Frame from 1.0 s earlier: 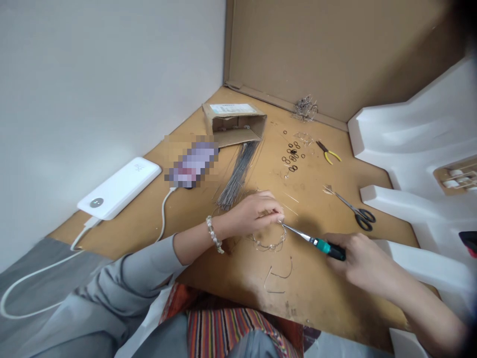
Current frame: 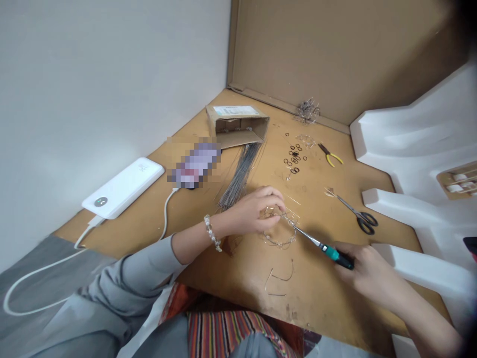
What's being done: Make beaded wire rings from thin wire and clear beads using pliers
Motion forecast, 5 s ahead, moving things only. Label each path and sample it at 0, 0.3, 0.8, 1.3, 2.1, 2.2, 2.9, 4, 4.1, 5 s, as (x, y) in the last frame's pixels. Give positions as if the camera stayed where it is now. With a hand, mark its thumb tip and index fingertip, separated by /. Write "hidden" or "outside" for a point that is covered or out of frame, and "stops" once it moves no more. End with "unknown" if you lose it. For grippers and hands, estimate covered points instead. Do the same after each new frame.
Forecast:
green-handled needle-nose pliers: (327, 250) (320, 252) (310, 241) (299, 235) (300, 237) (300, 237) (300, 239) (298, 239) (298, 240) (302, 238)
beaded wire ring: (279, 228) (272, 231) (266, 234) (266, 237) (268, 240) (268, 240) (269, 241) (268, 239) (268, 239) (271, 233)
left hand: (279, 217)/(284, 214) (278, 218)/(278, 221) (272, 214)/(270, 218) (273, 217)/(270, 219) (278, 216)/(272, 220) (278, 217)/(272, 221) (279, 218)/(273, 220) (281, 219)/(275, 220) (282, 219)/(275, 221) (272, 218)/(274, 210)
right hand: (339, 262)/(331, 262) (336, 264)/(330, 269) (322, 250)/(317, 237) (313, 241)/(314, 241) (313, 245)/(317, 245) (317, 246)/(318, 245) (309, 247)/(316, 247) (313, 246)/(315, 250) (318, 247)/(316, 250) (318, 246)/(321, 251)

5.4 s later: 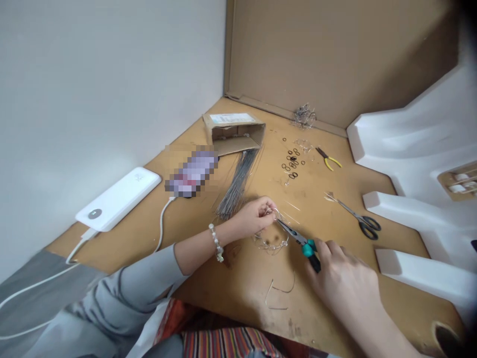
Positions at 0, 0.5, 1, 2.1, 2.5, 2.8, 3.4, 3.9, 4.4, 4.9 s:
green-handled needle-nose pliers: (306, 245) (304, 243) (305, 245) (307, 244) (312, 249) (321, 236) (336, 232) (328, 235) stops
beaded wire ring: (271, 234) (270, 233) (272, 231) (274, 232) (271, 224) (271, 224) (278, 229) (279, 226) (280, 223) (282, 227)
left hand: (277, 219)/(275, 215) (276, 213)/(272, 216) (274, 214)/(273, 217) (275, 211)/(274, 214) (274, 207)/(271, 211) (271, 205)/(270, 209) (276, 209)/(275, 209) (279, 206)/(275, 209) (274, 209)/(273, 202) (274, 216)/(275, 209)
right hand: (313, 253)/(319, 255) (310, 251)/(315, 243) (308, 255)/(313, 247) (310, 254)/(313, 243) (315, 259)/(314, 245) (324, 245)/(328, 238) (317, 232)/(316, 222) (293, 223)/(287, 214) (292, 222)/(286, 216) (294, 220)/(291, 217)

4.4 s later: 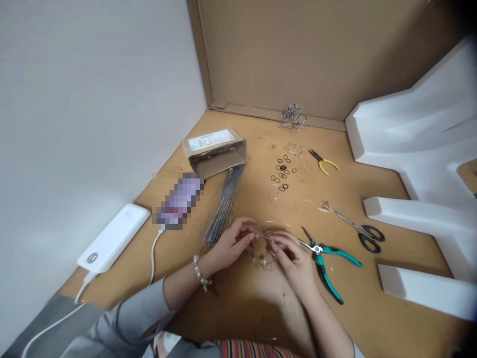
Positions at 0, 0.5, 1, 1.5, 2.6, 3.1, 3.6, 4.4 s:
beaded wire ring: (262, 250) (265, 254) (262, 254) (263, 255) (270, 245) (271, 246) (270, 281) (256, 269)
right hand: (275, 247)/(270, 241) (275, 248)/(273, 243) (273, 248)/(272, 241) (272, 251)/(271, 243) (283, 245)/(280, 241) (285, 248)/(282, 247) (293, 272)/(292, 267) (268, 264)/(267, 250)

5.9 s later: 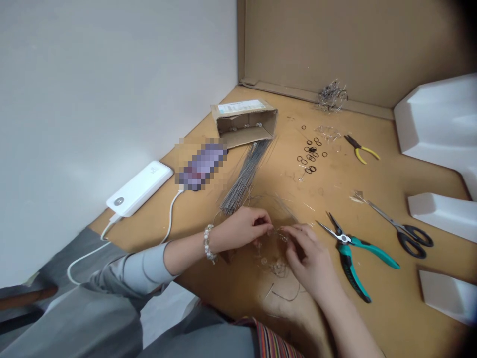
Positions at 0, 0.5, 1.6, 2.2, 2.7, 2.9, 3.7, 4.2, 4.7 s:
beaded wire ring: (275, 253) (275, 253) (279, 255) (278, 253) (280, 263) (283, 259) (283, 255) (282, 248) (280, 249)
left hand: (275, 228)/(270, 233) (275, 232)/(277, 235) (281, 238)/(278, 238) (275, 232)/(279, 230) (277, 232)/(276, 232) (271, 235)/(256, 238) (275, 245)/(272, 234) (275, 238)/(277, 228) (275, 234)/(278, 237)
right hand: (292, 244)/(281, 230) (287, 238)/(275, 232) (284, 239)/(278, 233) (286, 238)/(281, 231) (279, 240)/(275, 237) (284, 236)/(280, 234) (286, 243)/(280, 231) (297, 245)/(290, 229) (295, 239)/(288, 235)

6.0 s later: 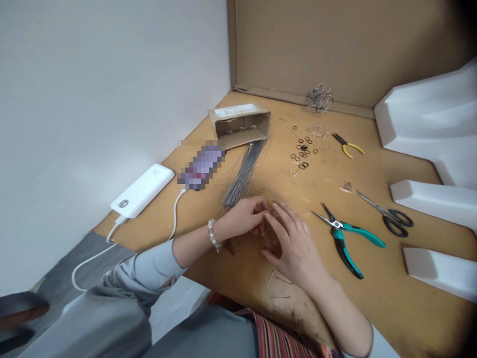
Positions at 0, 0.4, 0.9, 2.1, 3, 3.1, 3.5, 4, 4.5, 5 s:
beaded wire ring: (267, 229) (269, 227) (275, 225) (275, 224) (275, 224) (276, 225) (278, 223) (276, 226) stops
left hand: (272, 213)/(268, 216) (273, 215)/(269, 219) (273, 229)/(275, 218) (270, 237)/(273, 209) (272, 231)/(271, 217) (273, 232)/(272, 223) (272, 230)/(274, 224) (271, 237)/(275, 217) (272, 234)/(273, 224) (264, 219)/(266, 205)
right hand: (268, 246)/(265, 215) (271, 235)/(268, 228) (275, 234)/(275, 229) (275, 238)/(279, 204) (275, 235)/(276, 207) (274, 235)/(274, 210) (275, 237)/(281, 205) (276, 237)/(278, 208) (301, 218)/(298, 201) (329, 206)/(325, 200)

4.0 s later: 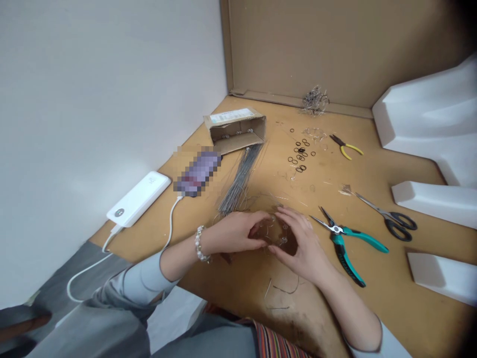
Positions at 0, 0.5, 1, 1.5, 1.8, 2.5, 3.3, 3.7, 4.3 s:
short straight wire piece: hidden hidden (326, 207) (287, 197) (307, 191) (309, 190) (319, 186) (320, 189) (316, 199)
left hand: (267, 245)/(272, 223) (269, 241)/(270, 230) (259, 226)/(262, 211) (274, 198)/(275, 197) (298, 200)/(294, 204) (305, 197)/(299, 199) (323, 187)/(312, 187) (327, 184)/(314, 187) (322, 198)/(316, 194)
right hand: (273, 244)/(274, 214) (298, 224)/(295, 206) (327, 210)/(323, 204) (303, 212)/(298, 211) (318, 208)/(308, 209) (313, 200)/(308, 204) (324, 193)/(323, 195) (326, 193)/(326, 196) (334, 190)/(329, 193)

